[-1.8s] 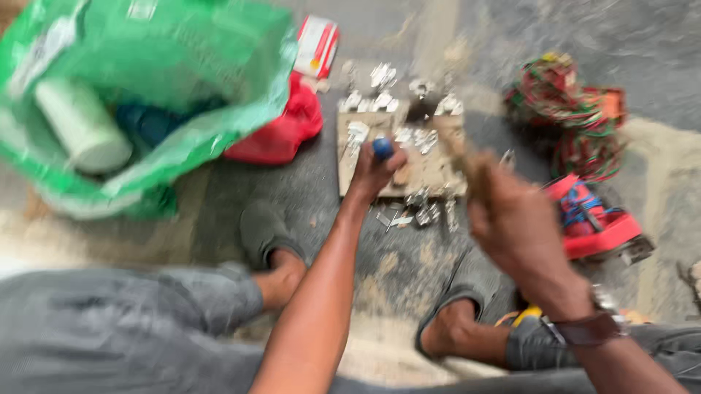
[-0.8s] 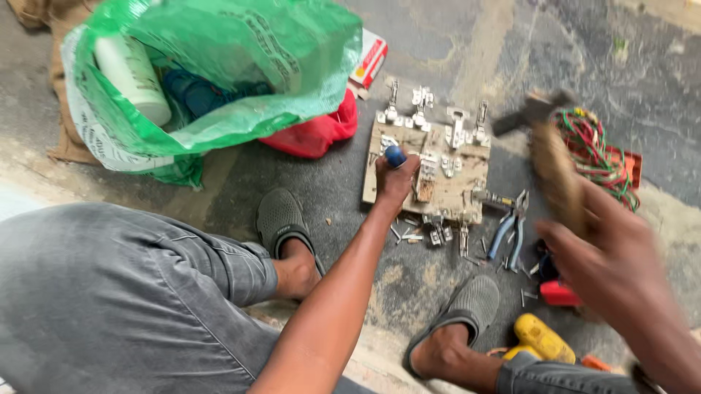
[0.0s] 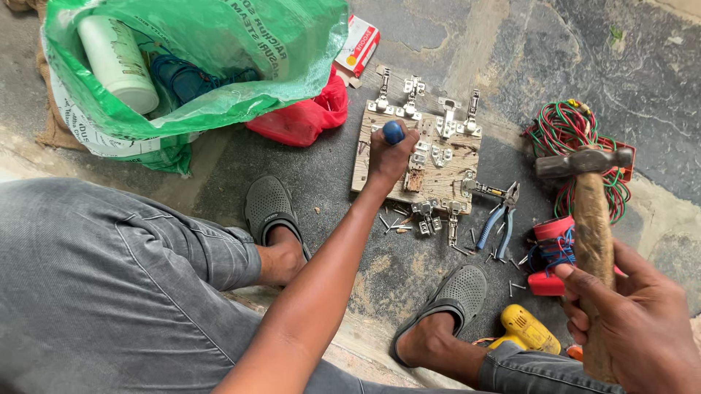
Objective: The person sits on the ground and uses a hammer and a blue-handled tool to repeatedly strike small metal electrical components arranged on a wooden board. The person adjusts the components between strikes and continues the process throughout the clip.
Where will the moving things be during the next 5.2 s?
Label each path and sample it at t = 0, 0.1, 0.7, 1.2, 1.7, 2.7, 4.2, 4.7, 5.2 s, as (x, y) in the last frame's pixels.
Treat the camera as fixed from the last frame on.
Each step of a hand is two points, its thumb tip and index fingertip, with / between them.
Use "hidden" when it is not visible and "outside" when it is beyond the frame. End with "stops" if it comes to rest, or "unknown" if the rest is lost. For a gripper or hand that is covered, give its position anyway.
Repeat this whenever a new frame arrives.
wooden-handled hammer: (593, 230) (586, 227) (576, 229) (565, 229) (535, 231) (504, 166) (613, 160) (617, 167) (684, 178)
blue-handled chisel: (393, 135) (395, 138) (396, 143) (409, 148) (420, 136) (421, 161) (386, 138) (391, 139) (419, 142)
left hand: (417, 132)/(408, 142) (419, 137)/(411, 148) (419, 140)/(409, 153) (430, 145)/(417, 159) (441, 141)/(426, 152) (445, 156)/(432, 160) (404, 126)/(396, 137) (409, 128)/(401, 141) (438, 142)/(425, 155)
right hand: (560, 271)/(565, 256) (558, 272)/(561, 254) (550, 271)/(553, 247) (539, 274)/(544, 245) (514, 271)/(526, 237) (499, 211)/(520, 159) (569, 201)/(604, 142) (574, 203)/(601, 153) (619, 202)/(613, 200)

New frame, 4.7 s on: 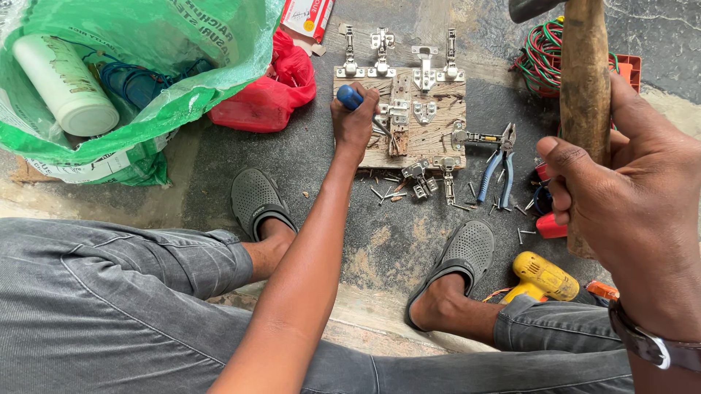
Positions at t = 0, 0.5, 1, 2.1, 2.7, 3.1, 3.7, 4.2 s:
wooden-handled hammer: (585, 93) (660, 92) (567, 67) (579, 82) (570, 80) (538, 91) (551, 93) (537, 89)
blue-handled chisel: (359, 107) (389, 105) (397, 109) (355, 98) (371, 103) (374, 100) (356, 106) (382, 92)
left hand: (377, 91)/(370, 108) (408, 101)/(397, 118) (414, 103)/(404, 117) (368, 82)/(361, 92) (391, 92)/(381, 106) (403, 86)/(383, 100) (374, 87)/(368, 104) (400, 90)/(393, 101)
right hand: (541, 145)/(567, 80) (589, 135)/(582, 134) (510, 133)/(539, 115) (539, 134)/(557, 125) (535, 134)/(550, 135) (512, 143)/(524, 134) (521, 146)/(533, 139) (516, 139)/(535, 124)

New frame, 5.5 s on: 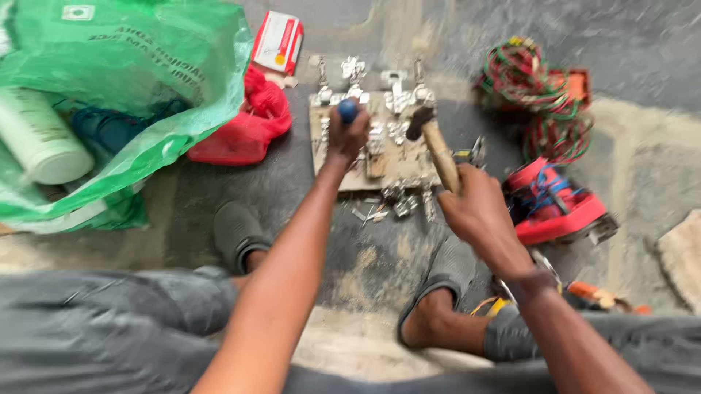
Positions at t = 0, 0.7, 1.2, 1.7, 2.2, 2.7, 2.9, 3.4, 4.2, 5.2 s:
wooden-handled hammer: (442, 159) (562, 196) (547, 202) (520, 203) (443, 174) (494, 182) (521, 185) (534, 192) (589, 201) (460, 252)
blue-handled chisel: (348, 113) (336, 110) (359, 119) (377, 122) (383, 123) (341, 118) (367, 168) (380, 130) (425, 219) (386, 223)
left hand: (368, 110)/(367, 119) (358, 91)/(350, 111) (381, 120)/(370, 129) (395, 127)/(379, 135) (398, 127)/(388, 131) (361, 119)/(359, 125) (387, 165)/(381, 170) (399, 126)/(389, 138) (439, 236)/(441, 233) (398, 233)/(394, 226)
right hand: (444, 184)/(452, 174) (535, 245)/(531, 240) (522, 250)/(521, 242) (496, 247)/(506, 243) (437, 208)/(453, 195) (469, 218)/(475, 207) (490, 222)/(495, 208) (507, 233)/(511, 219) (549, 234)/(552, 216) (477, 258)/(479, 242)

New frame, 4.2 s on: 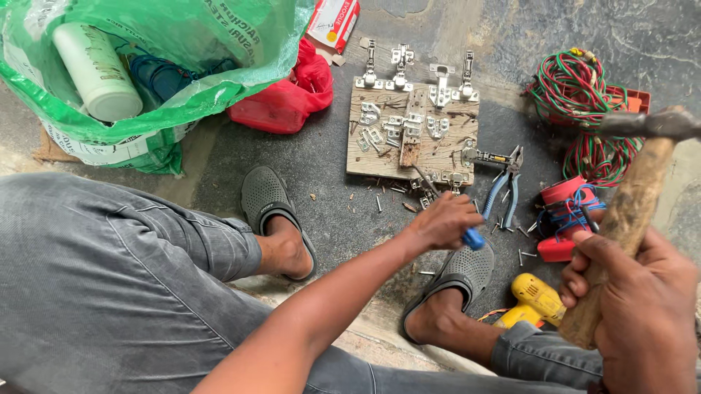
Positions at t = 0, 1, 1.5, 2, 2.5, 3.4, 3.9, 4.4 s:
wooden-handled hammer: (633, 208) (484, 245) (466, 248) (466, 257) (467, 254) (451, 279) (451, 274) (455, 268)
blue-handled chisel: (453, 213) (413, 211) (414, 209) (414, 205) (413, 204) (428, 180) (422, 214) (420, 206)
left hand: (465, 232)/(467, 230) (424, 222)/(421, 215) (410, 217)/(417, 208) (411, 218)/(419, 203) (412, 212)/(418, 201) (441, 186)/(441, 182) (420, 217)/(421, 212) (414, 217)/(417, 206)
right hand: (583, 236)/(590, 220) (501, 253)/(507, 237) (477, 249)/(480, 237) (482, 254)/(485, 241) (481, 252)/(487, 248) (466, 275)/(465, 268) (467, 270)/(469, 263) (463, 262)/(471, 253)

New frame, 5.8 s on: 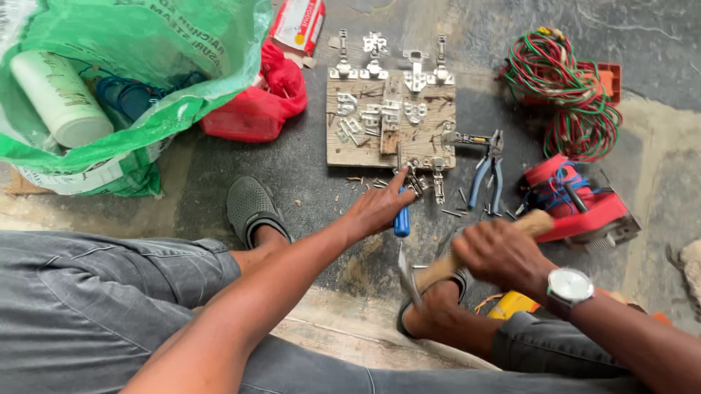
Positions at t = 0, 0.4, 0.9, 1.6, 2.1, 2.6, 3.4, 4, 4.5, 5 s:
wooden-handled hammer: (451, 263) (453, 252) (443, 271) (435, 281) (446, 231) (437, 255) (433, 263) (435, 261) (431, 288) (443, 252)
blue-handled chisel: (401, 202) (400, 201) (402, 203) (398, 201) (386, 197) (385, 153) (391, 192) (393, 193) (395, 193) (389, 192)
left hand: (396, 208)/(403, 197) (396, 200)/(395, 180) (408, 201)/(410, 174) (403, 194)/(390, 161) (393, 194)/(387, 174) (406, 146)/(402, 146) (409, 210)/(388, 191) (407, 207)/(386, 195) (407, 201)/(389, 193) (392, 188)/(387, 192)
right hand: (469, 252)/(471, 246) (474, 245)/(476, 240) (456, 259)/(459, 254) (450, 255)/(457, 252) (462, 236)/(464, 235) (447, 252)/(451, 247) (445, 260)/(447, 253) (445, 253)/(449, 249) (435, 266)/(442, 258) (444, 259)/(449, 255)

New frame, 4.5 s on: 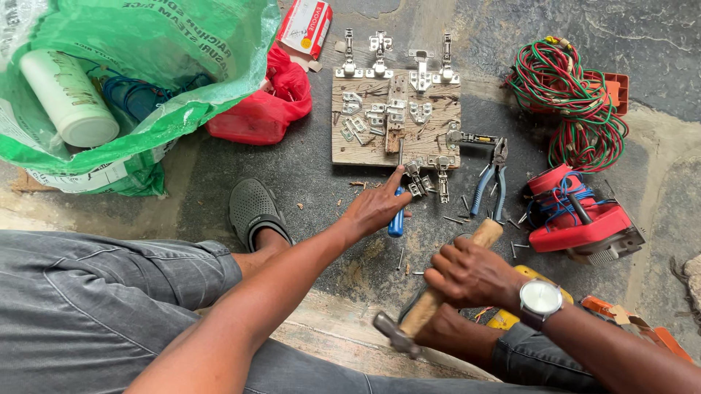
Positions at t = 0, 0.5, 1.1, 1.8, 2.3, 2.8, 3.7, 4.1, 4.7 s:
wooden-handled hammer: (432, 299) (444, 262) (434, 259) (440, 257) (439, 273) (440, 275) (446, 280) (456, 276) (467, 233)
blue-handled chisel: (398, 201) (391, 200) (386, 197) (394, 190) (410, 191) (402, 199) (408, 194) (411, 197) (403, 182)
left hand: (409, 210)/(391, 201) (394, 196)/(389, 200) (392, 194)/(387, 191) (404, 182)/(403, 182) (408, 191)/(408, 195) (396, 191)/(396, 197) (408, 189)/(403, 194) (409, 192)/(403, 195) (403, 185)/(407, 177)
right hand: (436, 277)/(443, 268) (445, 270)/(451, 265) (438, 269)/(440, 264) (449, 257)/(452, 254) (452, 278)/(451, 275) (449, 274)/(450, 270) (463, 259)/(466, 255) (468, 253)/(475, 251) (477, 235)/(481, 231)

